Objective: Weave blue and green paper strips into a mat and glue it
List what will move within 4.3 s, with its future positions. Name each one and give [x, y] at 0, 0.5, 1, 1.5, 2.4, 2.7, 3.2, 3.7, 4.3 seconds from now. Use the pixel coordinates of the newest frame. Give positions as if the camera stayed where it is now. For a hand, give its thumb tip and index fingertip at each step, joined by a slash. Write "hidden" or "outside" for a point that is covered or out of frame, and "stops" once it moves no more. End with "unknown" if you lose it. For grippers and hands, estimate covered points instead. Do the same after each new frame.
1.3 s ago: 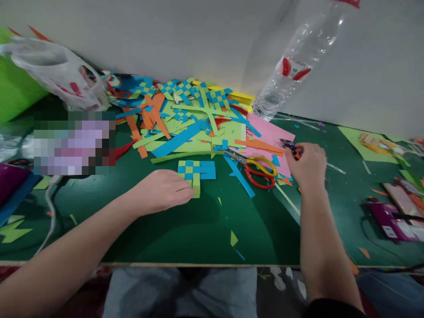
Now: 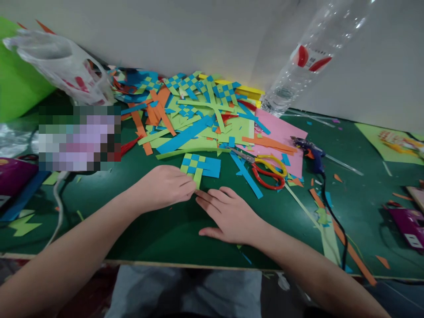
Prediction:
red and yellow handled scissors: [261, 166] [261, 166] [261, 166] [261, 166] [261, 166] [261, 166] [263, 164] [254, 176] [246, 181]
left hand: [195, 187]/[184, 193] [195, 189]/[187, 194] [193, 189]/[183, 193] [193, 190]/[184, 193] [200, 208]/[202, 197] stops
right hand: [197, 237]/[196, 199] [199, 236]/[198, 202] [200, 233]/[200, 202] [200, 230]/[200, 203] [217, 205]/[220, 194] [267, 174]/[267, 162] [272, 176]/[270, 162] [262, 180]/[260, 169] [255, 184]/[255, 178]

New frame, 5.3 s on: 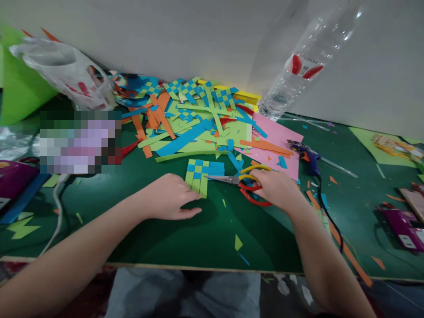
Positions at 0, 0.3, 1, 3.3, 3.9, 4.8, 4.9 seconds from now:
red and yellow handled scissors: [243, 181] [242, 183] [244, 180] [254, 161] [258, 160] [263, 166] [263, 166]
right hand: [254, 184]/[253, 180] [254, 187]/[251, 181] [253, 185]/[253, 180] [260, 171]/[260, 158] [262, 165]/[267, 158] [225, 174]/[222, 171] [226, 174]/[222, 171]

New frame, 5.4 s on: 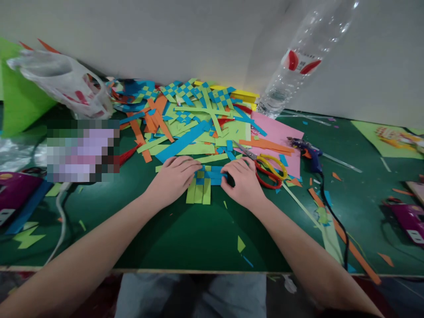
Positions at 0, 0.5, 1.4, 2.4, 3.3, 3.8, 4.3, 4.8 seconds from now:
dark blue hot glue gun: [308, 150] [308, 150] [308, 150] [319, 147] [240, 151] [236, 153] stops
left hand: [194, 173]/[203, 168] [197, 175]/[204, 166] [196, 174]/[200, 175] stops
right hand: [225, 175]/[223, 176] [221, 182]/[222, 159] [225, 188]/[219, 161] [324, 158]/[326, 155] [249, 166]/[250, 149] stops

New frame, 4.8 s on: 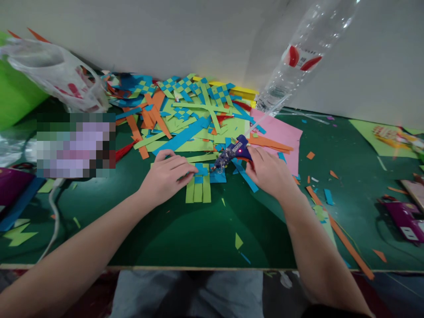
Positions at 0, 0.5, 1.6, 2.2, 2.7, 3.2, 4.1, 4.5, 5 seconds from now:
blue and green woven paper mat: [203, 180] [203, 180] [237, 168] [230, 174] [215, 177] [201, 183] stops
dark blue hot glue gun: [235, 150] [237, 149] [277, 137] [277, 137] [312, 139] [295, 141] [301, 145] stops
red and yellow handled scissors: [268, 167] [268, 167] [268, 167] [268, 167] [268, 167] [268, 167] [255, 155] [253, 153] [238, 170]
left hand: [193, 170]/[195, 173] [193, 170]/[195, 173] [204, 187]/[213, 174] [207, 203]/[218, 188] [204, 206]/[209, 200] [200, 192]/[198, 193] [189, 171]/[191, 169] stops
right hand: [249, 162]/[247, 148] [250, 164]/[249, 146] [279, 154]/[285, 137] [278, 154]/[284, 137] [303, 149]/[318, 147] [287, 151]/[293, 150] [261, 165]/[267, 158] [257, 164]/[263, 151] [247, 177]/[245, 165]

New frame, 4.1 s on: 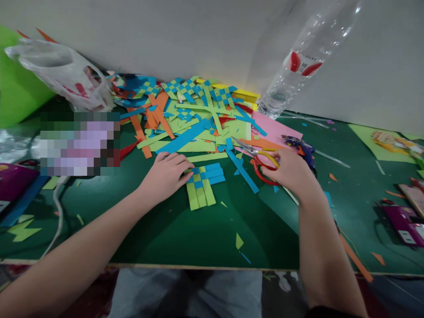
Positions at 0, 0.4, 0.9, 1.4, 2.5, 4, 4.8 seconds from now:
red and yellow handled scissors: [258, 156] [256, 154] [242, 170] [240, 170] [242, 170] [243, 173] [241, 176]
right hand: [262, 167]/[268, 160] [259, 166]/[264, 153] [248, 178]/[246, 166] [246, 177]/[243, 166] [249, 178]/[245, 167] [249, 182]/[243, 170] [250, 183]/[243, 172]

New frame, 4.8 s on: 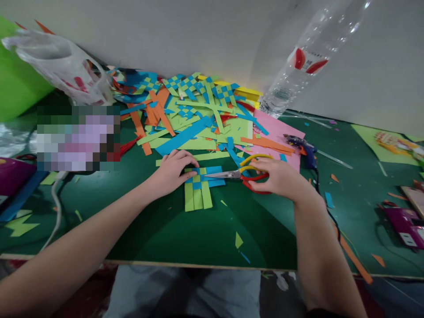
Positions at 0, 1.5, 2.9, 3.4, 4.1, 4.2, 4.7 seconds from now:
blue and green woven paper mat: [201, 185] [201, 184] [201, 184] [203, 180] [213, 170] stops
red and yellow handled scissors: [243, 174] [250, 176] [260, 163] [257, 159] [261, 160] stops
right hand: [251, 182]/[244, 170] [260, 182]/[252, 171] [266, 172]/[260, 160] [262, 162]/[266, 150] [225, 182]/[223, 172] [226, 184]/[222, 179] [222, 187]/[218, 190]

